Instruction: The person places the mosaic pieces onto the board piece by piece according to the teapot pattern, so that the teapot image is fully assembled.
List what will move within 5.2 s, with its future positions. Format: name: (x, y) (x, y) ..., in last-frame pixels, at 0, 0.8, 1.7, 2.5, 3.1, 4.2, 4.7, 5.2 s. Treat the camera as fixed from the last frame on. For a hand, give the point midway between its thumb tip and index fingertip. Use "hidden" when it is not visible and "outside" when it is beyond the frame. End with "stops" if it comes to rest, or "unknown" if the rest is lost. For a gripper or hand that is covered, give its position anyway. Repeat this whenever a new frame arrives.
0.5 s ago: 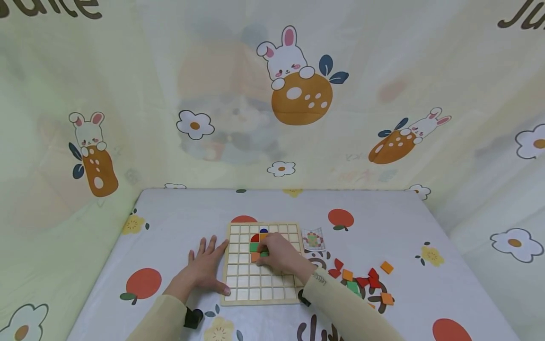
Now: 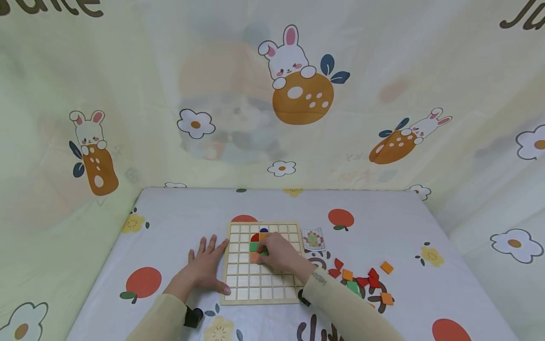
orange square tile: (387, 267) (387, 267) hidden (386, 267) (387, 266) (321, 249) (291, 250) (279, 254)
right hand: (267, 256) (279, 247) (373, 250) (394, 265) (396, 265) (330, 248) (301, 250) (289, 253)

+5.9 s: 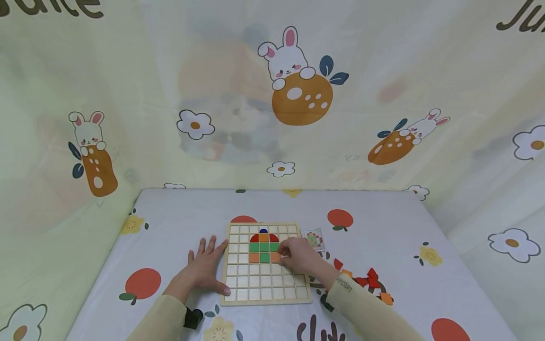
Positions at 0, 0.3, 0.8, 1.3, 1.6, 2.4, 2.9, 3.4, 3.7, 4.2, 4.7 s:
right hand: (286, 256) (286, 255) (287, 254) (291, 252) (290, 248) (295, 246) (329, 252) (373, 266) (385, 273) (375, 289) (363, 296)

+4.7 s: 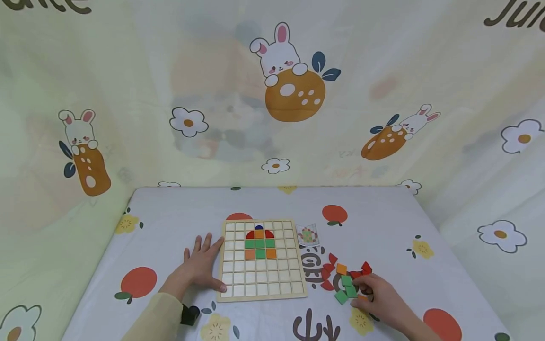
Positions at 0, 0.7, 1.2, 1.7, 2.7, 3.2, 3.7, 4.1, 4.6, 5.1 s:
green square tile: (351, 292) (352, 294) (353, 289) (312, 272) (274, 264) stops
right hand: (357, 289) (359, 293) (359, 287) (321, 269) (283, 261) (282, 261) (282, 261) (286, 257) (325, 259) (353, 272)

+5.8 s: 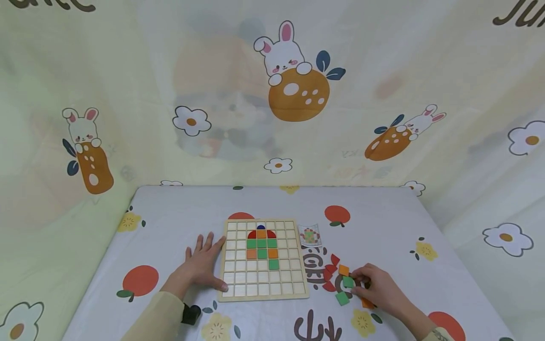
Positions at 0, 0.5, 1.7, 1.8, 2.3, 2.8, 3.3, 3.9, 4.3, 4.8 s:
green square tile: (348, 282) (347, 278) (269, 262) (266, 262) (254, 264) stops
right hand: (356, 280) (355, 274) (280, 260) (277, 261) (265, 262) (264, 265) (262, 264) (269, 258) (288, 253) (321, 255)

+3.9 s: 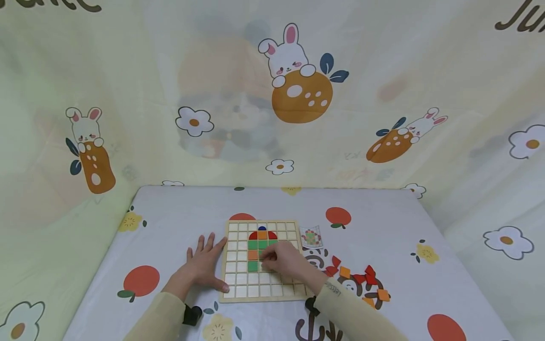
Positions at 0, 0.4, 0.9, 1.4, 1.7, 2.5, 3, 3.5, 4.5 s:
green square tile: (344, 300) (344, 300) (344, 300) (344, 300) (343, 300) (341, 297) (320, 282) (292, 276) (266, 277)
right hand: (270, 259) (289, 254) (322, 257) (347, 284) (351, 293) (349, 293) (329, 281) (301, 272) (278, 275)

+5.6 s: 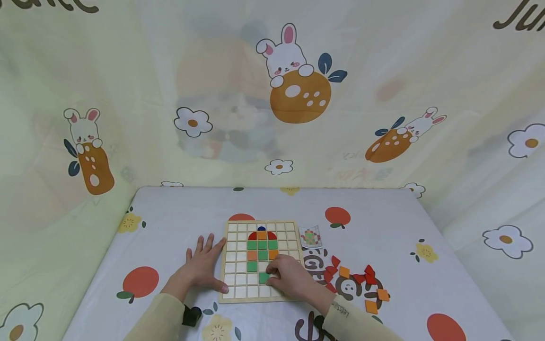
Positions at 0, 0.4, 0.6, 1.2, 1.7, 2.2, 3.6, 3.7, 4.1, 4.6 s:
orange square tile: (344, 272) (344, 272) (344, 272) (344, 272) (344, 272) (344, 272) (305, 272) (299, 273) (283, 277) (277, 277)
right hand: (276, 274) (276, 275) (280, 274) (326, 267) (354, 269) (353, 271) (315, 271) (309, 272) (293, 275) (287, 276)

